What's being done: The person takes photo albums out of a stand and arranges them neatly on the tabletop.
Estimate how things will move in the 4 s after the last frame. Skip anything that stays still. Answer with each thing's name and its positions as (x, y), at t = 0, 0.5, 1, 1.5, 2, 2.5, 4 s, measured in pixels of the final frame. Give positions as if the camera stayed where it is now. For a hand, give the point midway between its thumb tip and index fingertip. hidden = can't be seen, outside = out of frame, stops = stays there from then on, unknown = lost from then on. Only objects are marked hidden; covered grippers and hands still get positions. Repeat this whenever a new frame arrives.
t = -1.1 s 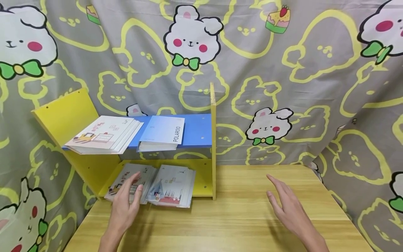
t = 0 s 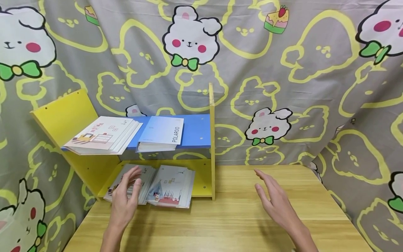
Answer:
left hand: (138, 174) (136, 172) (136, 169) (135, 168) (134, 166) (133, 165) (134, 159)
right hand: (257, 178) (252, 175) (245, 174) (240, 173) (233, 173) (225, 171) (208, 163)

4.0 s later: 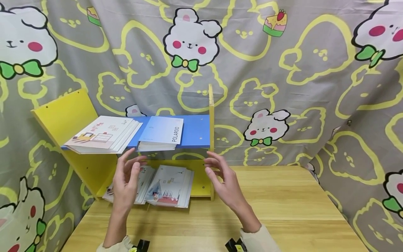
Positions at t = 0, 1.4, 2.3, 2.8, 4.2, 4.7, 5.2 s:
left hand: (134, 158) (134, 148) (135, 144) (136, 142) (143, 135) (142, 136) (141, 140)
right hand: (207, 163) (192, 150) (183, 145) (179, 144) (176, 137) (176, 139) (176, 141)

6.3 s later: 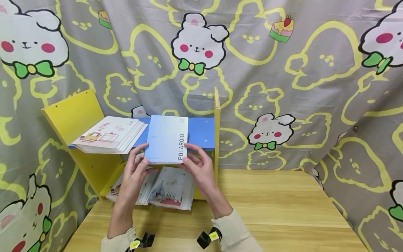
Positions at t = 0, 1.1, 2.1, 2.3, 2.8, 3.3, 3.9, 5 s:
blue Polaroid photo album: (167, 139) (168, 148) (172, 153) (173, 155) (178, 157) (184, 158) (188, 157) (198, 157)
left hand: (146, 152) (147, 165) (151, 173) (152, 175) (157, 179) (163, 180) (167, 179) (177, 179)
right hand: (184, 152) (185, 161) (190, 169) (192, 170) (198, 175) (204, 175) (209, 175) (219, 174)

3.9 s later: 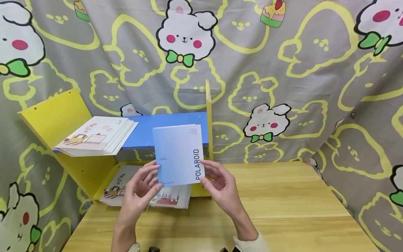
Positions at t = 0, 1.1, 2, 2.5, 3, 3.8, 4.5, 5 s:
blue Polaroid photo album: (179, 155) (189, 154) (194, 154) (198, 153) (203, 154) (210, 153) (221, 151) (230, 151)
left hand: (158, 179) (169, 178) (176, 177) (179, 177) (185, 177) (192, 176) (203, 174) (213, 173)
right hand: (202, 172) (212, 171) (219, 170) (223, 170) (229, 171) (236, 170) (246, 169) (255, 168)

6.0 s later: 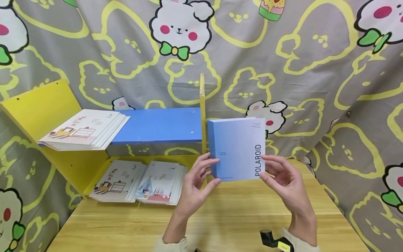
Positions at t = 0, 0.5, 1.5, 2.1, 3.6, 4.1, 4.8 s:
blue Polaroid photo album: (238, 149) (246, 149) (264, 148) (267, 149) (271, 152) (274, 153) (275, 154)
left hand: (220, 172) (227, 171) (245, 170) (249, 171) (256, 173) (259, 173) (261, 172)
right hand: (264, 168) (270, 167) (287, 167) (291, 168) (295, 170) (299, 171) (300, 170)

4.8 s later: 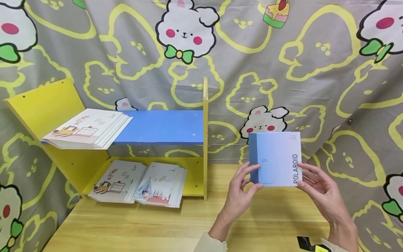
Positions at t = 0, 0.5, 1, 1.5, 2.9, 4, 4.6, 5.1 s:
blue Polaroid photo album: (276, 159) (282, 159) (283, 158) (281, 158) (280, 161) (276, 165) (275, 165) (274, 167)
left hand: (263, 176) (270, 175) (270, 173) (269, 173) (269, 174) (266, 178) (264, 179) (263, 181)

